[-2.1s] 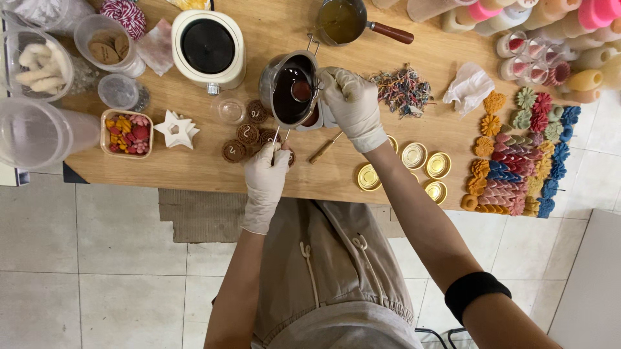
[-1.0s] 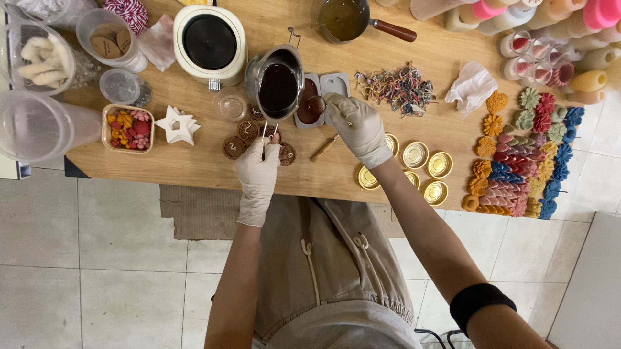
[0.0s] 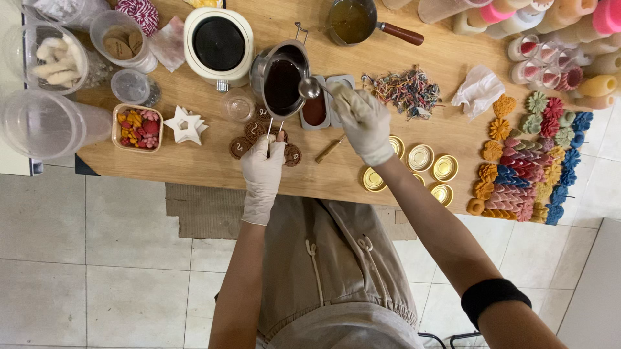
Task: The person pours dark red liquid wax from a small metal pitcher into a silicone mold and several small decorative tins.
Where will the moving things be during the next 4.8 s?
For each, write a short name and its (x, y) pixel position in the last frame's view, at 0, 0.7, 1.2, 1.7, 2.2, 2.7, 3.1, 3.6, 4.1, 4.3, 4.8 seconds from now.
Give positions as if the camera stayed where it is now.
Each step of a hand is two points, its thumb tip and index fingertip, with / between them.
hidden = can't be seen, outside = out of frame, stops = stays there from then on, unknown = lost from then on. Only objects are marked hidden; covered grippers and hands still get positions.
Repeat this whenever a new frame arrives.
small metal pitcher: (281, 80) (294, 83) (290, 85) (286, 85) (285, 85) (285, 83) (292, 87) (295, 89) (290, 86) stops
metal measuring spoon: (311, 88) (300, 83) (307, 91) (317, 107) (320, 104) (319, 95) (302, 85) (302, 90) (316, 98) (319, 107) (323, 103)
right hand: (337, 99)/(333, 91) (320, 70)/(317, 65) (328, 84)/(325, 78) (339, 106)/(335, 99) (334, 119)/(323, 103) (343, 105)/(336, 97) (316, 86)/(314, 75) (322, 85)/(319, 75) (336, 95)/(332, 89) (339, 110)/(335, 100) (336, 117)/(328, 103)

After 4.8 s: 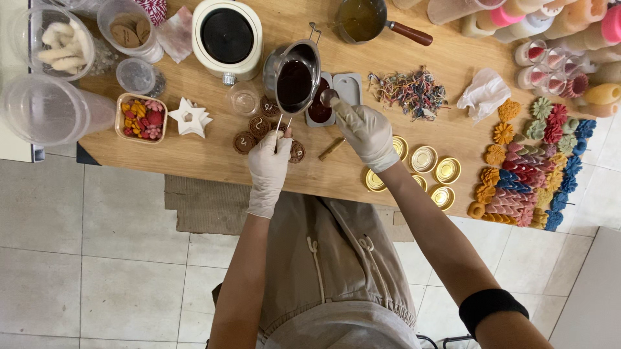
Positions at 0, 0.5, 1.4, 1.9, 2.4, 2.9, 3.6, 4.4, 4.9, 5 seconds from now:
small metal pitcher: (293, 78) (294, 77) (307, 83) (302, 80) (295, 75) (295, 74) (302, 78) (304, 78) (298, 76) (296, 76)
metal measuring spoon: (330, 98) (330, 96) (313, 83) (320, 90) (328, 102) (326, 100) (315, 81) (311, 84) (322, 97) (325, 102)
left hand: (288, 137)/(287, 137) (289, 137)/(288, 138) (300, 144)/(295, 142) (294, 139)/(291, 137) (290, 135)/(288, 133) (289, 133)/(288, 133) (293, 137)/(290, 135) (294, 136)/(290, 136) (288, 133)/(284, 136) (287, 134)/(284, 134)
right hand: (343, 113)/(335, 98) (349, 108)/(345, 95) (336, 74)/(333, 70) (345, 84)/(343, 87) (348, 106)/(344, 94) (337, 118)/(327, 103) (331, 91)/(325, 77) (330, 79)/(328, 70) (346, 97)/(340, 90) (345, 104)/(341, 95)

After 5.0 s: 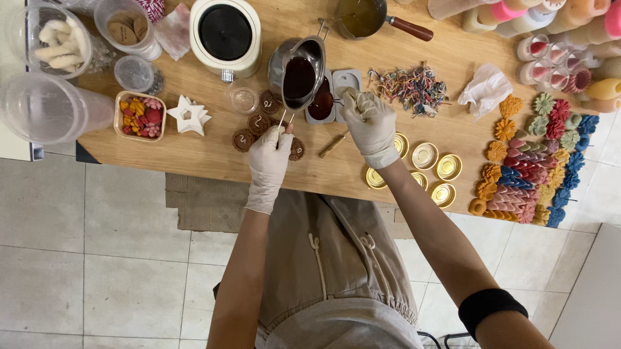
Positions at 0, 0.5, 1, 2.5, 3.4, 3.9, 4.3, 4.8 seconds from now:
metal measuring spoon: (327, 100) (328, 100) (329, 98) (321, 86) (328, 102) (328, 98) (333, 88) (313, 53)
right hand: (347, 102)/(343, 93) (340, 113)/(332, 99) (347, 109)/(341, 93) (342, 88)/(338, 79) (342, 107)/(337, 96) (336, 119)/(328, 101) (361, 92)/(358, 80) (331, 49)/(331, 40)

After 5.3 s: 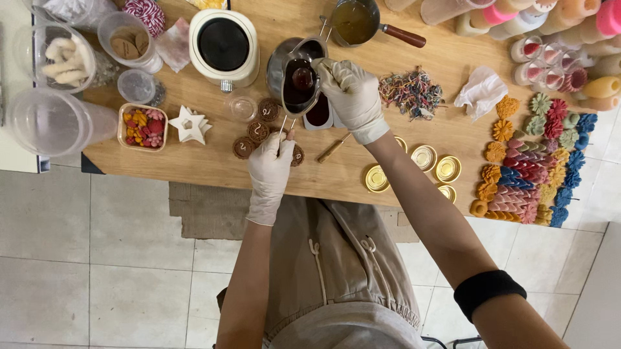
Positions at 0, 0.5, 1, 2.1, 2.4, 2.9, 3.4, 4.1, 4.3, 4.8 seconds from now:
small metal pitcher: (298, 76) (299, 78) (296, 78) (294, 77) (296, 76) (305, 81) (306, 82) (292, 74) (291, 73) (287, 68)
metal measuring spoon: (304, 77) (310, 85) (323, 104) (324, 105) (320, 85) (310, 82) (312, 87) (326, 108) stops
right hand: (319, 70)/(320, 64) (328, 73)/(333, 79) (345, 99)/(340, 92) (335, 119)/(327, 103) (344, 87)/(339, 75) (327, 79)/(325, 67) (333, 79)/(331, 73) (348, 103)/(347, 100) (346, 113)/(346, 102) (342, 112)/(341, 101)

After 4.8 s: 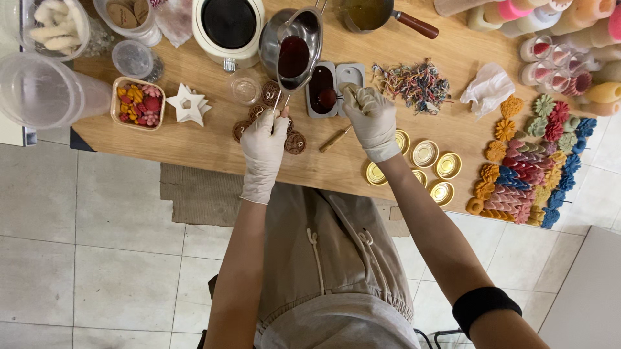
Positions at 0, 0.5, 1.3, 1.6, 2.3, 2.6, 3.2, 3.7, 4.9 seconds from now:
small metal pitcher: (292, 47) (292, 48) (292, 47) (292, 47) (309, 50) (328, 65) (337, 68) (330, 67) (324, 64)
metal measuring spoon: (329, 97) (327, 95) (326, 93) (328, 93) (334, 61) (345, 60) (344, 72) (346, 79) (354, 93)
left hand: (285, 114)/(280, 114) (285, 115)/(280, 115) (283, 114)/(279, 116) (284, 114)/(279, 116) (298, 116)/(295, 116) (313, 124)/(307, 123) (319, 128)/(314, 123) (312, 125)/(306, 125) (304, 122)/(299, 121)
right hand: (346, 98)/(346, 86) (341, 95)/(338, 85) (340, 97)/(335, 86) (344, 96)/(342, 84) (361, 55)/(359, 47) (365, 60)/(366, 47) (361, 68)/(364, 58) (368, 78)/(367, 70) (359, 108)/(359, 93)

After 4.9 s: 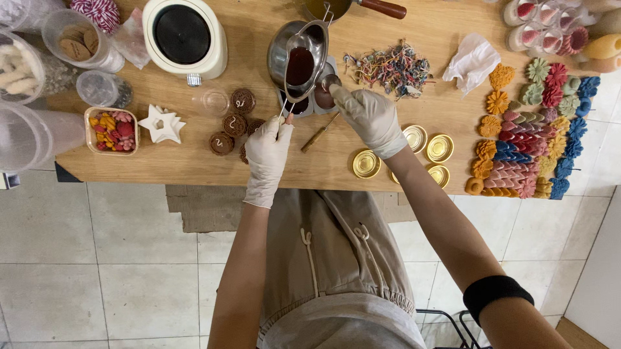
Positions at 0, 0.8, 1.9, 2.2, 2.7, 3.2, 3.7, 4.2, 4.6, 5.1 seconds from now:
small metal pitcher: (299, 59) (308, 64) (303, 61) (301, 60) (301, 59) (302, 59) (310, 63) (311, 64) (303, 61) (298, 57)
metal measuring spoon: (331, 84) (316, 59) (329, 81) (331, 90) (329, 86) (329, 76) (314, 54) (316, 67) (324, 75) (326, 86)
right hand: (340, 99)/(335, 84) (332, 65)/(328, 52) (352, 78)/(349, 65) (349, 91)/(351, 79) (339, 104)/(330, 89) (349, 82)/(347, 70) (328, 59)/(325, 44) (333, 57)/(333, 51) (345, 69)/(343, 59) (343, 90)/(340, 78)

